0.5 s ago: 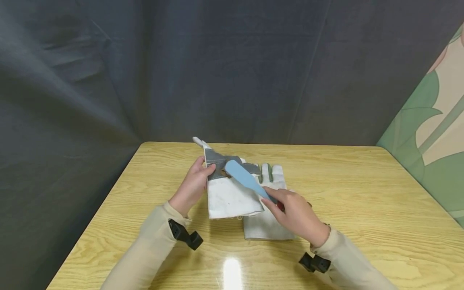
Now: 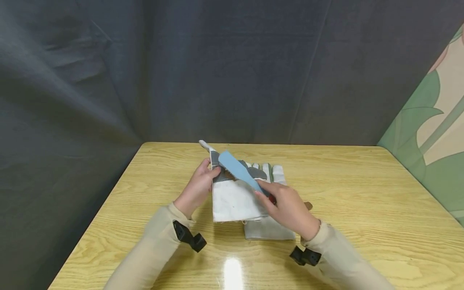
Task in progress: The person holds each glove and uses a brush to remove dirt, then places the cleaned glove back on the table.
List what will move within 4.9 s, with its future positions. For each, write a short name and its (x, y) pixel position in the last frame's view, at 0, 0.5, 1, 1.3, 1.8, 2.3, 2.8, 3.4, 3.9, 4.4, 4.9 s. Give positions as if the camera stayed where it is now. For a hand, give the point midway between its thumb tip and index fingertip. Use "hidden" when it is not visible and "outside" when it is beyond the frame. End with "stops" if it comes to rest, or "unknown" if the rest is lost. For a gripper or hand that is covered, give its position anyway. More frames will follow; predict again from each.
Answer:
light blue brush: (246, 175) (254, 180) (248, 176) (254, 180) (259, 169) (254, 175) (255, 172) (256, 179) (253, 172) (252, 177) (262, 178)
right hand: (261, 187) (269, 192) (262, 188) (268, 192) (271, 183) (265, 187) (267, 184) (269, 192) (267, 186) (266, 190) (274, 192)

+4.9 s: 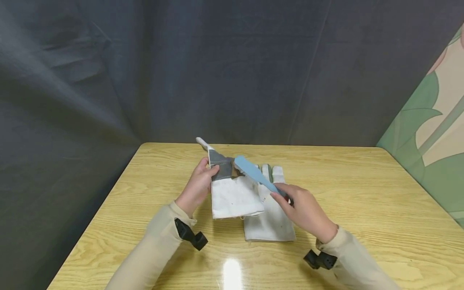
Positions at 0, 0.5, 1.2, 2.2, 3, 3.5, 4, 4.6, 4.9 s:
light blue brush: (262, 179) (252, 179) (257, 174) (257, 175) (256, 178) (254, 173) (254, 179) (255, 172) (252, 176)
right hand: (274, 193) (266, 193) (272, 188) (272, 187) (270, 190) (269, 186) (267, 192) (269, 186) (266, 189)

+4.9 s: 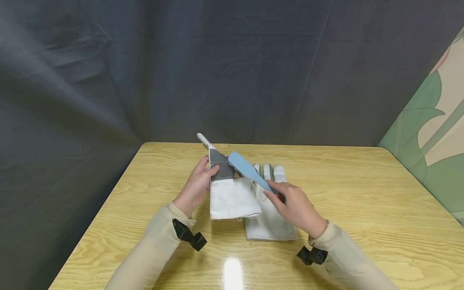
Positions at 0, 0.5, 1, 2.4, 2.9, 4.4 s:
light blue brush: (254, 176) (258, 181) (258, 175) (254, 187) (256, 180) (251, 179)

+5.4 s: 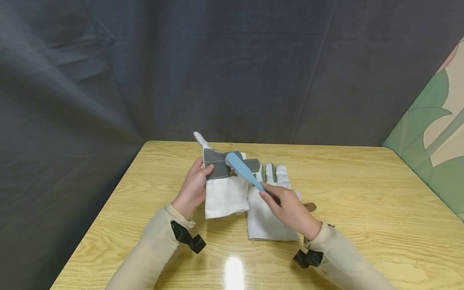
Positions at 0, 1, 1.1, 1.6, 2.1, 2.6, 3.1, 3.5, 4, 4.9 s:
light blue brush: (251, 177) (253, 190) (253, 190) (258, 180) (251, 181) (250, 181) (252, 188) (256, 186) (248, 183) (255, 185)
right hand: (264, 188) (267, 201) (267, 202) (271, 193) (265, 191) (264, 191) (265, 199) (269, 196) (263, 191) (270, 194)

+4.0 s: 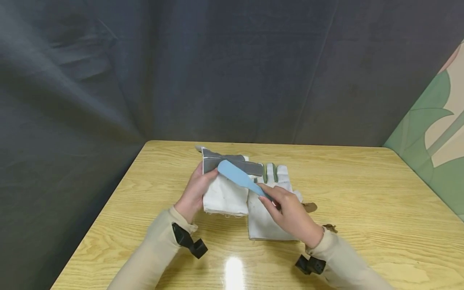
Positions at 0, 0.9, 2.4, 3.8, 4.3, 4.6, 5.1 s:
white work glove with grey palm: (225, 180) (220, 180) (220, 184) (221, 182) (216, 180) (217, 181) (213, 176)
light blue brush: (249, 183) (257, 185) (257, 183) (251, 186) (252, 185) (248, 182) (248, 192)
left hand: (221, 162) (217, 163) (219, 167) (218, 166) (212, 164) (213, 165) (209, 163)
right hand: (265, 191) (271, 194) (273, 191) (265, 195) (265, 195) (261, 192) (260, 201)

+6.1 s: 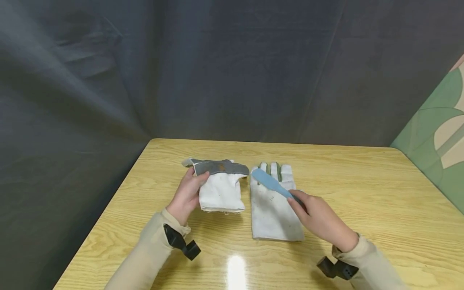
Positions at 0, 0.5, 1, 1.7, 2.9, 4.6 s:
white work glove with grey palm: (220, 180) (230, 185) (229, 186) (219, 174) (227, 185) (227, 181)
light blue brush: (278, 187) (257, 175) (253, 180) (262, 183) (253, 178) (259, 180)
left hand: (211, 168) (225, 170) (225, 170) (212, 161) (221, 170) (221, 164)
right hand: (289, 198) (270, 187) (265, 191) (277, 194) (267, 188) (273, 191)

